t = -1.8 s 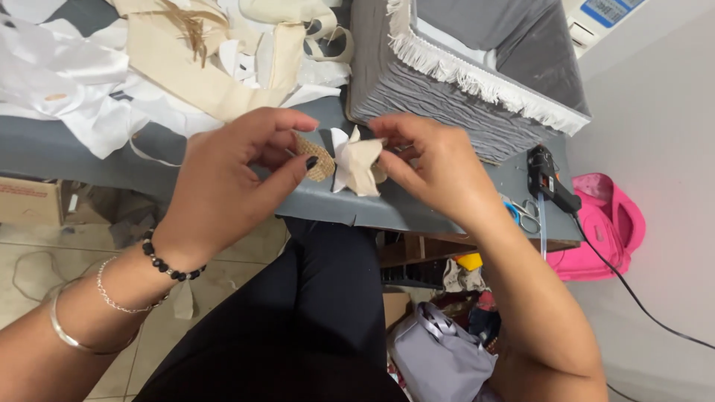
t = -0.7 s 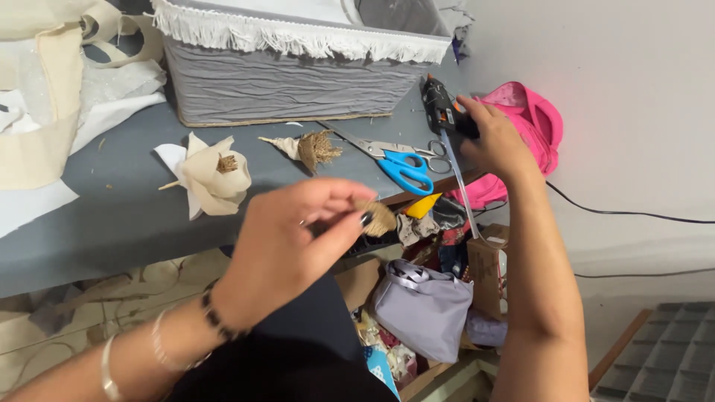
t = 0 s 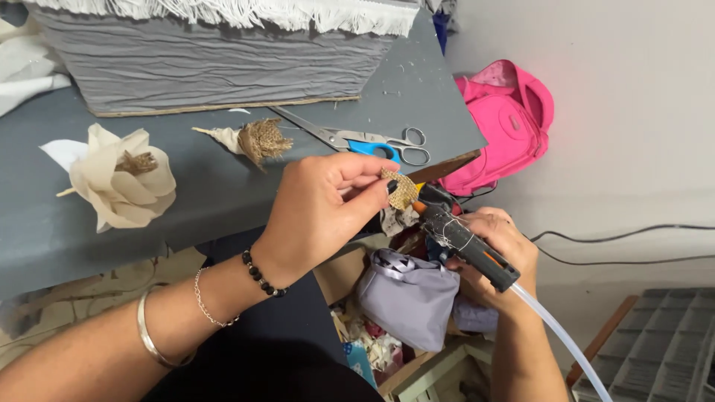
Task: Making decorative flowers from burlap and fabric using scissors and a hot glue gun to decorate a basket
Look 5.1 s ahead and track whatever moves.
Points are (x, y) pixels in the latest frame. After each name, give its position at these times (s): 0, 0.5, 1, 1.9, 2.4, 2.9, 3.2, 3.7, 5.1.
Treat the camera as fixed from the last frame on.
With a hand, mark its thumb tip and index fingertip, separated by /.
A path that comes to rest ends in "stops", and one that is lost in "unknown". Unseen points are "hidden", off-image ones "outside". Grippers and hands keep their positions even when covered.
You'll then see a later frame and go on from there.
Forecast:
cream fabric flower: (118, 179) (118, 179) (118, 179) (118, 179) (118, 179) (118, 179) (118, 179) (118, 179) (93, 166)
small burlap leaf: (400, 191) (402, 194) (403, 197) (408, 223) (404, 224) (382, 272) (121, 342) outside (76, 171)
black hot glue gun: (464, 241) (462, 243) (462, 249) (491, 258) (476, 255) (476, 201) (410, 93) (93, 169) (93, 169)
left hand: (381, 187)/(397, 171) (384, 189)/(399, 176) (387, 192)/(401, 177) (391, 251)/(397, 247) (384, 253)/(391, 249) (352, 297)/(372, 285) (89, 358)/(112, 344) outside (63, 182)/(68, 140)
right hand: (458, 259)/(460, 235) (462, 251)/(455, 238) (459, 247)/(459, 236) (472, 275)/(473, 247) (456, 275)/(472, 245) (474, 229)/(486, 190) (452, 125)/(428, 77) (112, 278)/(119, 206) (133, 145)/(118, 197)

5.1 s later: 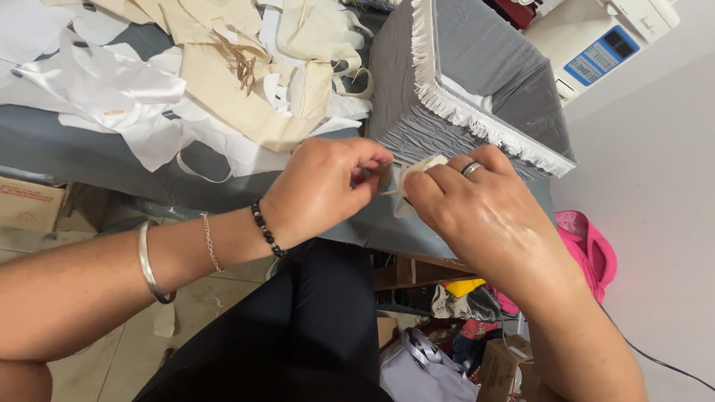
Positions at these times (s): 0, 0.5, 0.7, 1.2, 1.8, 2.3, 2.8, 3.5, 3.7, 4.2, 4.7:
cream fabric flower: (411, 182) (397, 197) (397, 187) (429, 182) (404, 180) (407, 180) (407, 190) (416, 198) (418, 200) (407, 213) (410, 216)
small burlap leaf: (384, 179) (383, 194) (382, 200) (377, 172) hidden hidden hidden (390, 204) (392, 210) (379, 223) (375, 199)
left hand: (374, 181)/(392, 163) (384, 187)/(396, 171) (387, 188)/(393, 170) (371, 165)/(370, 152) (392, 183)/(405, 161) (381, 203)/(394, 174) (384, 201)/(402, 175) (376, 204)/(394, 180) (377, 201)/(384, 185) (382, 207)/(390, 197) (367, 218)/(370, 185)
right hand: (454, 183)/(435, 204) (455, 185)/(412, 190) (401, 177)/(404, 172) (440, 208)/(431, 177) (433, 205)/(406, 161) (435, 199)/(406, 156) (444, 209)/(407, 157) (449, 213)/(419, 166) (438, 212)/(419, 169) (431, 216)/(404, 182) (423, 226)/(409, 188)

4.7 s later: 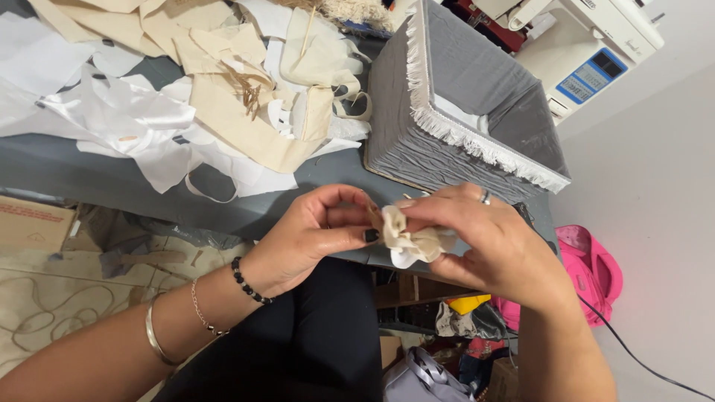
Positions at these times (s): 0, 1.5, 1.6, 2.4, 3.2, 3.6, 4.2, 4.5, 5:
cream fabric flower: (409, 238) (406, 237) (410, 238) (441, 232) (418, 230) (398, 197) (405, 207) (414, 201) (433, 183)
small burlap leaf: (375, 221) (377, 236) (379, 233) (408, 226) (391, 223) (384, 212) (372, 194) (375, 197) (395, 174)
left hand: (367, 240)/(370, 207) (371, 257)/(387, 212) (359, 232)/(376, 191) (241, 82)/(252, 109) (386, 242)/(408, 210) (369, 228)/(387, 190) (376, 217)/(383, 187) (378, 216)/(385, 186) (387, 192)/(408, 164)
right hand: (422, 247)/(407, 212) (416, 244)/(409, 202) (422, 245)/(413, 205) (448, 247)/(459, 204) (435, 247)/(437, 192) (415, 219)/(433, 172) (420, 223)/(452, 185) (428, 221)/(461, 182) (441, 212)/(464, 182)

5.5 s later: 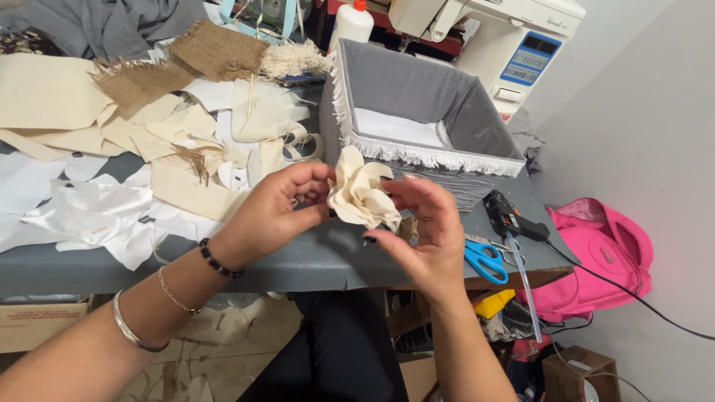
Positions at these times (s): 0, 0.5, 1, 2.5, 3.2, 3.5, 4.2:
cream fabric flower: (361, 192) (355, 201) (355, 204) (374, 233) (387, 243) (376, 246) (362, 223)
small burlap leaf: hidden hidden hidden (332, 244) (310, 229) (330, 240) (338, 219)
left hand: (340, 214)/(345, 175) (343, 219)/(349, 184) (330, 227)/(339, 198) (319, 251)/(334, 239) (299, 243)/(308, 219) (318, 249)/(334, 228) (329, 234)/(345, 208)
right hand: (364, 233)/(408, 176) (349, 245)/(382, 184) (368, 234)/(389, 190) (401, 234)/(405, 215) (402, 257)/(411, 248) (395, 255)/(401, 246) (383, 220)/(379, 208)

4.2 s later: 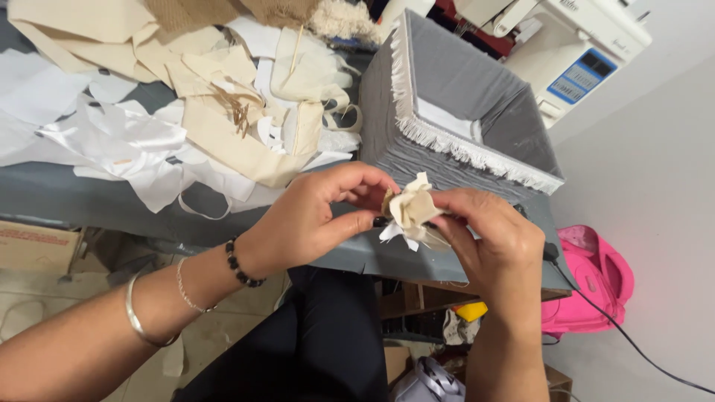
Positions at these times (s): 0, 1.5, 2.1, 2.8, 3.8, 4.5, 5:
cream fabric flower: (411, 212) (424, 246) (445, 226) (455, 193) (448, 168) (420, 166) (442, 177)
small burlap leaf: (387, 203) (393, 232) (399, 216) (389, 151) hidden (402, 226) (402, 233)
left hand: (373, 217)/(397, 194) (373, 240)/(396, 219) (374, 187)/(382, 179) (361, 141)/(378, 142) (349, 222)/(346, 236) (392, 219)/(394, 222) (395, 227)/(395, 227)
right hand: (433, 213)/(432, 200) (451, 251)/(446, 260) (478, 235)/(468, 238) (487, 214)/(478, 206) (459, 173)/(473, 165) (505, 168)/(500, 153) (448, 181)/(453, 167)

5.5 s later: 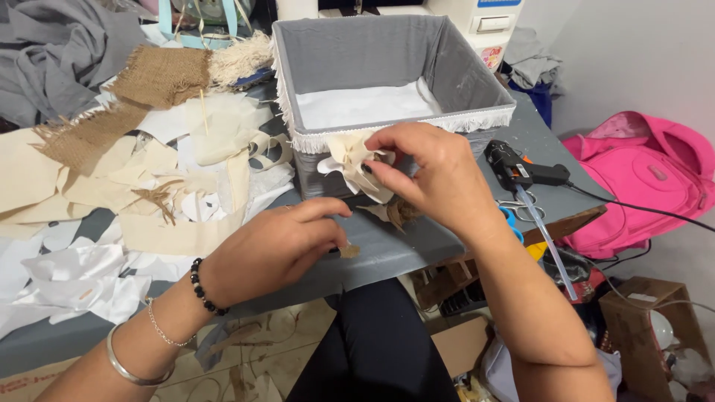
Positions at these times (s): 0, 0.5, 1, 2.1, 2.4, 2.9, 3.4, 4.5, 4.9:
cream fabric flower: (356, 162) (357, 163) (362, 164) (361, 246) (356, 252) (361, 260) (382, 267) (404, 251) (412, 255)
small burlap leaf: (349, 250) (356, 239) (325, 223) (314, 269) (322, 265) (332, 286) (342, 294) (325, 234) (325, 240)
left hand: (330, 244)/(333, 247) (340, 232)/(343, 235) (309, 217)/(325, 217) (292, 259)/(307, 263) (304, 255)/(314, 259) (315, 287)/(303, 277) (325, 302)/(321, 279) (311, 250)/(313, 246) (305, 238)/(312, 245)
right hand: (370, 164)/(368, 149) (368, 161)/(365, 143) (370, 160)/(366, 144) (375, 243)/(375, 226) (370, 248)/(368, 230) (375, 257)/(377, 236) (393, 260)/(396, 240) (423, 267)/(415, 273) (420, 279)/(437, 275)

